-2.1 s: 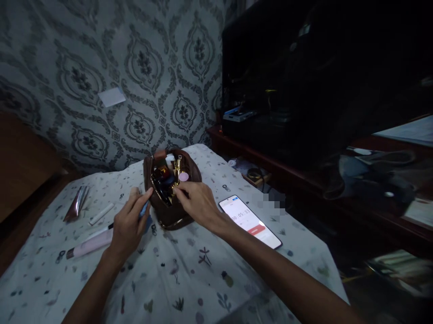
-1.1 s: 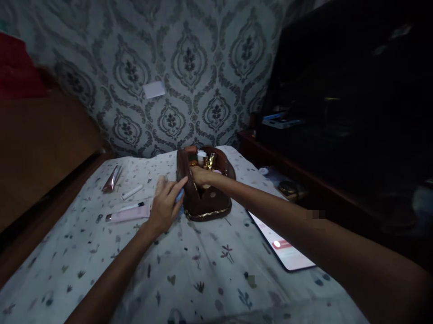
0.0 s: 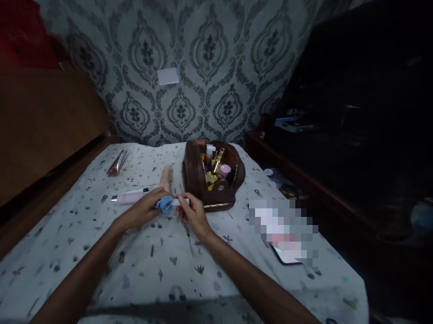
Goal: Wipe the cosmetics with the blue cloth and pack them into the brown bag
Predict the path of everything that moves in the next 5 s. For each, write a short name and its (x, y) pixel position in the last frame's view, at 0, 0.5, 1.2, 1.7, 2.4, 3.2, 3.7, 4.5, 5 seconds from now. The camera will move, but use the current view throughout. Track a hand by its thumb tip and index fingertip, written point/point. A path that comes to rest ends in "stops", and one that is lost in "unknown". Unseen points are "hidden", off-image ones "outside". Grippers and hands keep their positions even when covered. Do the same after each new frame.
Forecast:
blue cloth: (165, 204) (154, 198) (157, 204) (158, 208) (167, 215) (151, 203) (153, 206) (155, 208) (164, 215)
small white tube: (179, 202) (168, 209) (174, 203) (173, 204) (184, 199) (169, 210) (167, 210) (164, 206) (167, 198)
left hand: (165, 206)/(173, 202) (162, 195)/(164, 191) (166, 198)/(163, 209) (167, 206)/(168, 201) (173, 211)/(163, 222) (158, 192)/(159, 201) (165, 203)/(165, 196) (168, 203)/(164, 207) (172, 209)/(178, 204)
right hand: (177, 196)/(176, 200) (173, 207)/(170, 205) (178, 198)/(179, 207) (178, 198)/(181, 208) (174, 204)/(173, 205) (168, 217)/(171, 210) (170, 206)/(166, 222) (169, 208)/(169, 220) (169, 208)/(177, 211)

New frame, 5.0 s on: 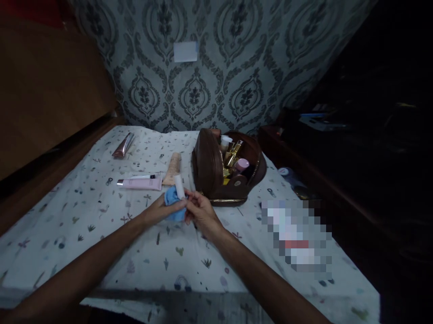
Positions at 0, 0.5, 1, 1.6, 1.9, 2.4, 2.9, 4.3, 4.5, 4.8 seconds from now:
blue cloth: (175, 205) (171, 204) (178, 197) (204, 183) stops
small white tube: (179, 188) (187, 190) (226, 197) (250, 151) (230, 145) (228, 161) (220, 157) hidden hidden hidden
left hand: (185, 200)/(190, 195) (182, 198)/(175, 206) (190, 185)/(190, 184) (193, 183)/(221, 169) (190, 182)/(222, 168) (192, 183)/(222, 167) (194, 181)/(224, 166) (190, 183)/(221, 168) stops
right hand: (182, 199)/(188, 202) (184, 196)/(189, 198) (224, 198)/(227, 195) (251, 147)/(243, 140) (229, 148)/(221, 145) (250, 141)/(241, 142) (224, 167)/(218, 167) (216, 166)/(210, 163) (217, 165)/(212, 161) (215, 166)/(208, 157)

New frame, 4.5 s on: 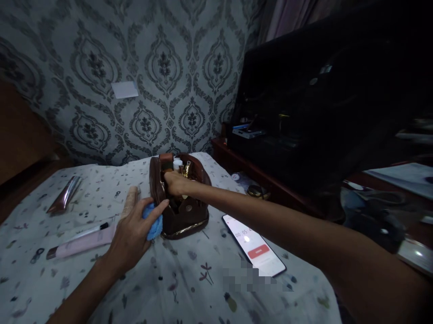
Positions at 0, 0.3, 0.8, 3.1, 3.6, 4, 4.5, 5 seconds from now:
blue cloth: (153, 221) (153, 222) (155, 220) (99, 252) (100, 257) (90, 250) stops
slim white tube with black cap: (90, 231) (90, 231) (90, 231) (115, 249) (119, 247) (126, 233) (124, 237) (122, 238)
left hand: (139, 226)/(167, 200) (140, 225)/(167, 199) (144, 227)/(168, 200) (109, 231)/(101, 245) (113, 233)/(108, 244) (102, 233)/(110, 221) (103, 231)/(107, 230) (100, 232)/(105, 229)
right hand: (168, 194)/(166, 190) (167, 195)/(161, 187) (165, 191)/(162, 188) (110, 264)/(113, 256) (121, 255)/(117, 243) (127, 243)/(125, 234) (124, 242)/(128, 246) (117, 246)/(125, 247)

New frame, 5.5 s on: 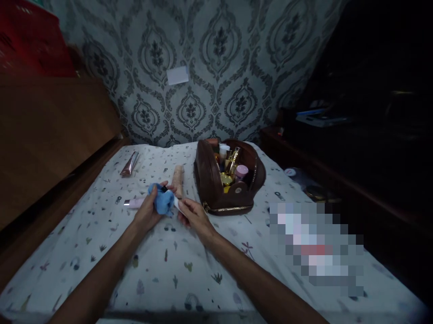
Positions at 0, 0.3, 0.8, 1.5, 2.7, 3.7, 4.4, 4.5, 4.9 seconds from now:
blue cloth: (163, 201) (171, 208) (172, 212) (154, 194) (173, 206) hidden (186, 207) (183, 206) (154, 189)
slim white tube with black cap: (175, 201) (173, 197) (176, 201) (171, 192) (172, 188) (181, 191) (229, 162) (217, 165) hidden
left hand: (159, 184)/(168, 184) (177, 199)/(183, 196) (181, 206)/(182, 206) (160, 194)/(157, 196) (183, 205)/(180, 192) unknown
right hand: (176, 201)/(178, 211) (178, 200)/(178, 214) (181, 200)/(178, 195) (186, 197)/(186, 195) (173, 209)/(180, 210) (188, 210)/(191, 206) (231, 142)/(232, 142) (217, 156)/(217, 157) (211, 169)/(209, 168)

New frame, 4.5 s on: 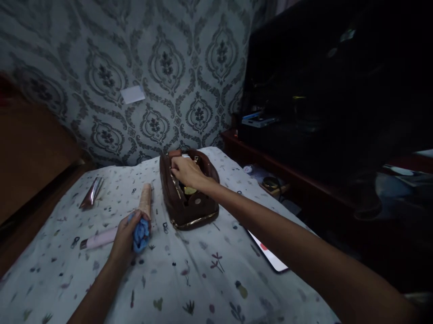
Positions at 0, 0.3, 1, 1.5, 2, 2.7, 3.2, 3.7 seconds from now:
blue cloth: (141, 234) (110, 221) (100, 212) (95, 209) (103, 216) (124, 235) (140, 232) hidden
metallic rose-gold tube: (92, 193) (92, 193) (89, 194) (103, 194) (107, 203) stops
pink tube with silver cap: (100, 239) (100, 239) (100, 239) (100, 239) (117, 231) (142, 230) (151, 243) (142, 238)
left hand: (145, 211)/(146, 221) (104, 202)/(111, 208) (86, 200)/(79, 202) (104, 202)/(98, 199) (107, 225)/(110, 222) (128, 230)/(129, 223) (140, 227)/(146, 213) unknown
right hand: (173, 170)/(173, 172) (172, 184)/(170, 183) (129, 237)/(121, 237) (143, 242)/(137, 242) (145, 243)/(138, 244) (136, 231)/(137, 227) (139, 227)/(135, 229) (139, 227)/(132, 235)

